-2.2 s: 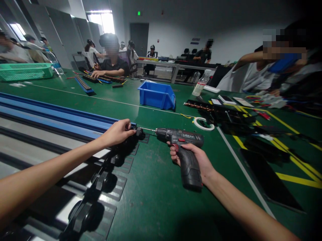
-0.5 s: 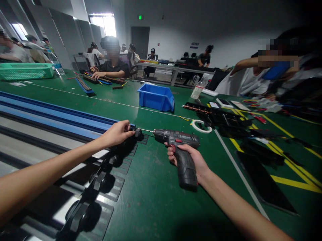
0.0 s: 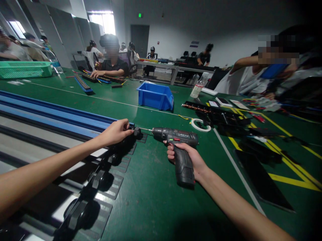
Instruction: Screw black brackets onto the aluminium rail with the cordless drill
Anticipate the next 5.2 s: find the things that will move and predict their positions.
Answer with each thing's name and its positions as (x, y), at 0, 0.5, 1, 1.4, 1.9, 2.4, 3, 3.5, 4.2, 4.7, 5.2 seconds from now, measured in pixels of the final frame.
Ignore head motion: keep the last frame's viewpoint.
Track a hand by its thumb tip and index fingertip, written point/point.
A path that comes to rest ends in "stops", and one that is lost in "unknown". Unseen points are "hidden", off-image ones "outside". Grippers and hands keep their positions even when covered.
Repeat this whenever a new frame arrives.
black cordless drill: (179, 146) (178, 146) (177, 146) (177, 145) (177, 146) (190, 145) (194, 145) (191, 144) (182, 145) (180, 149) (181, 148)
left hand: (133, 131)/(127, 131) (132, 131)/(127, 130) (132, 131)/(127, 130) (132, 131)/(128, 131) (133, 131)/(128, 131) (136, 128)/(128, 128) (164, 134)/(168, 131) (162, 126)/(161, 128) (131, 124)/(131, 121) (131, 121)/(126, 125) (132, 122)/(129, 124)
right hand: (174, 145)/(170, 144) (174, 145)/(170, 145) (173, 145)/(169, 145) (173, 145)/(166, 142) (173, 145)/(166, 142) (187, 139)/(181, 136) (190, 139)/(187, 137) (188, 139)/(185, 137) (181, 144)/(169, 140) (179, 146)/(167, 144) (178, 146)/(166, 144)

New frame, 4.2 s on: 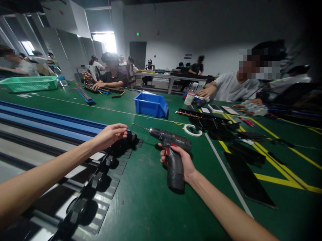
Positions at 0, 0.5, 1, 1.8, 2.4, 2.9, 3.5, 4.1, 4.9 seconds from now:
black cordless drill: (172, 148) (170, 151) (170, 150) (174, 154) (174, 157) stops
small screw: (128, 128) (128, 130) (129, 130) (132, 131) (130, 141) (129, 142) (129, 142) (129, 142) hidden
left hand: (127, 130)/(127, 128) (127, 128)/(123, 131) (127, 129)/(125, 131) (127, 128)/(126, 126) (127, 138)/(129, 129) stops
right hand: (171, 147)/(161, 144) (168, 148)/(159, 147) (168, 148)/(158, 148) (170, 151)/(163, 150) (171, 154)/(164, 156) (170, 155)/(164, 157) (169, 154)/(162, 155) (169, 155)/(163, 156) (167, 155)/(164, 157)

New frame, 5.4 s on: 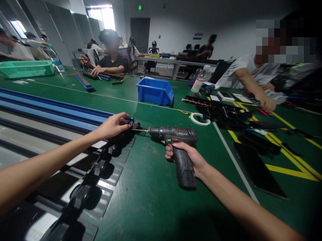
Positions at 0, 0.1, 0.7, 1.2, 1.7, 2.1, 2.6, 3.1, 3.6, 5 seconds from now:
black cordless drill: (179, 145) (179, 145) (178, 145) (178, 145) (178, 145) (178, 145) (178, 145) (177, 145) (177, 146) (187, 176)
right hand: (173, 144)/(169, 144) (173, 144)/(169, 145) (173, 144)/(168, 145) (172, 144)/(168, 145) (172, 144)/(168, 144) (172, 144)/(169, 144) (172, 144)/(168, 145) (172, 144)/(167, 144) (172, 144)/(165, 148) (262, 179)/(267, 170)

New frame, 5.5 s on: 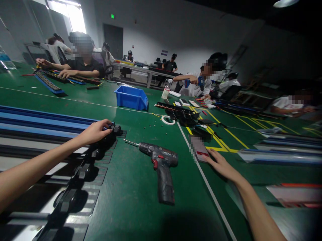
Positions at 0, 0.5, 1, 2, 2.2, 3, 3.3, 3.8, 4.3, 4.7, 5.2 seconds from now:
right hand: (205, 156)/(207, 150) (218, 148)/(216, 149) (209, 153)/(213, 150) (211, 144)/(208, 141) (209, 144)/(206, 139) (205, 147)/(206, 142) (206, 148)/(206, 142) (207, 148)/(206, 143) stops

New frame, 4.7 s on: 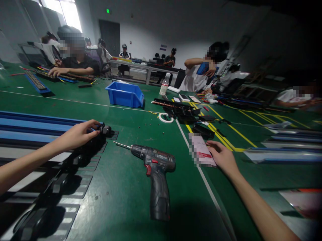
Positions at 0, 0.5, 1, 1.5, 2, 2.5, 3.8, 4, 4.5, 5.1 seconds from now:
right hand: (208, 146)/(207, 142) (209, 147)/(207, 143) (210, 158)/(208, 145) (209, 160)/(208, 144) (208, 158)/(208, 145) (207, 158)/(207, 145) (208, 160)/(208, 144) (208, 157)/(208, 144) (198, 153)/(204, 143) (209, 159)/(207, 144)

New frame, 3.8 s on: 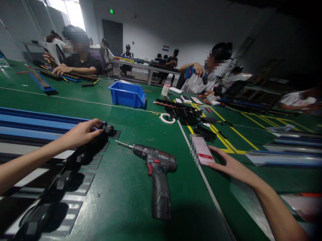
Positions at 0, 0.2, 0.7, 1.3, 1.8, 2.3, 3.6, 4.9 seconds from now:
right hand: (210, 162)/(209, 146) (209, 159)/(209, 146) (200, 155)/(206, 145) (210, 161)/(208, 146) (209, 159)/(208, 146) (207, 157)/(206, 146) (198, 154)/(208, 143) (199, 154)/(208, 143)

